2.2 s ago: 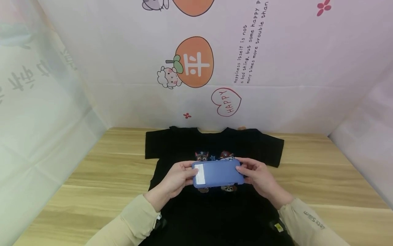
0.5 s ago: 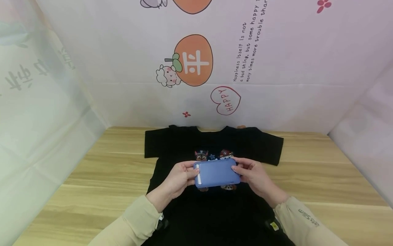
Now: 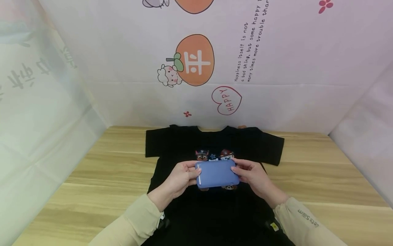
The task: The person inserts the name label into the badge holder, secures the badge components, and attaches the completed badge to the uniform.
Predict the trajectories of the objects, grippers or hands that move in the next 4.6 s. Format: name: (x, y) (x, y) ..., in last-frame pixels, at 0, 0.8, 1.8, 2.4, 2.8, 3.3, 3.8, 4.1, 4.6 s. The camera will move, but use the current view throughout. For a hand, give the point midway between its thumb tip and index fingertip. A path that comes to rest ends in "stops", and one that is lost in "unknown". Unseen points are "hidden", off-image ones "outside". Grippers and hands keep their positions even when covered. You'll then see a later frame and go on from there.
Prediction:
blue badge holder: (217, 174) (217, 174) (210, 170) (198, 168) stops
left hand: (207, 166) (209, 166) (203, 165) (191, 163) (189, 164) stops
right hand: (236, 163) (234, 162) (235, 156) (231, 157) (229, 163) (226, 170) (226, 172) stops

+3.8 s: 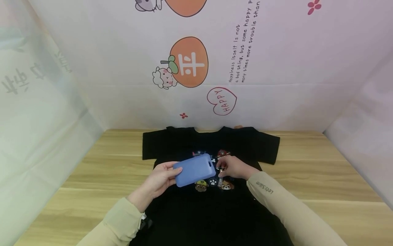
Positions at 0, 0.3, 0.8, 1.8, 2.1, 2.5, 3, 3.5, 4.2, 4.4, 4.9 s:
blue badge holder: (194, 170) (194, 170) (193, 170) (192, 170) (194, 170) (198, 170) (202, 170) (205, 171) stops
metal badge clip with pin and clear strap: (221, 172) (221, 172) (220, 170) (222, 168) (224, 167) (228, 168) (232, 167) (230, 164) (228, 161) stops
left hand: (188, 166) (187, 167) (186, 167) (186, 166) (187, 167) (192, 167) (195, 166) (198, 167) stops
right hand: (222, 172) (222, 172) (222, 173) (224, 164) (226, 163) (230, 164) (233, 163) (236, 157) (234, 156) stops

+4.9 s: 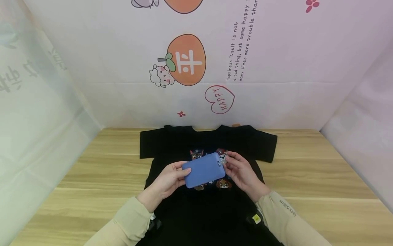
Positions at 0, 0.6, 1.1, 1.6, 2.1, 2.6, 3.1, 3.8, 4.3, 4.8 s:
blue badge holder: (204, 170) (204, 172) (206, 178) (209, 182) (208, 186) (207, 193) (204, 198) (198, 205) (197, 205) (196, 208)
metal badge clip with pin and clear strap: (223, 161) (223, 162) (221, 164) (218, 166) (214, 168) (214, 166) (213, 168) (211, 171) stops
left hand: (197, 167) (198, 168) (200, 172) (207, 177) (211, 177) (214, 177) (214, 179) (213, 182) stops
right hand: (230, 155) (231, 155) (227, 155) (222, 158) (218, 160) (216, 160) (215, 161) (214, 164) stops

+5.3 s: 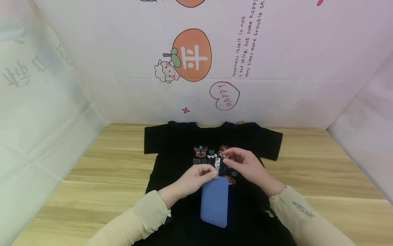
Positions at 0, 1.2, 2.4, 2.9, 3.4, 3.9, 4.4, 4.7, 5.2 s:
blue badge holder: (215, 202) (211, 208) (223, 184) (229, 183) (230, 188) (230, 191) stops
metal badge clip with pin and clear strap: (217, 164) (224, 170) (225, 167) (230, 158) (231, 156) (233, 160) (232, 164) stops
left hand: (220, 176) (223, 180) (223, 167) (230, 169) (229, 170) (230, 173) (231, 174) (231, 163) (230, 156)
right hand: (227, 158) (225, 171) (226, 164) (232, 155) (239, 151) (243, 156) (240, 158) (240, 158) (237, 159)

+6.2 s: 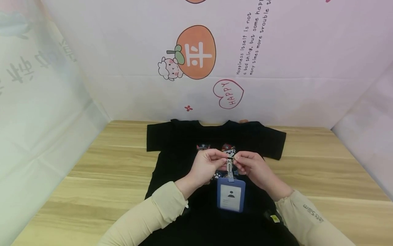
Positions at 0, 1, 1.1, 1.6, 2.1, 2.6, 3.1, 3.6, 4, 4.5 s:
blue badge holder: (231, 195) (225, 199) (226, 199) (228, 196) (230, 189) (232, 183) (232, 180) stops
metal badge clip with pin and clear strap: (230, 166) (227, 170) (227, 169) (229, 166) (232, 157) (236, 154) (235, 152) (234, 150) (236, 152) (236, 154)
left hand: (232, 159) (231, 162) (230, 162) (232, 157) (234, 150) (238, 146) (237, 146) (236, 144) (238, 146) (240, 148)
right hand: (237, 159) (236, 163) (237, 163) (238, 160) (256, 142) (254, 141) (250, 144) (250, 146) stops

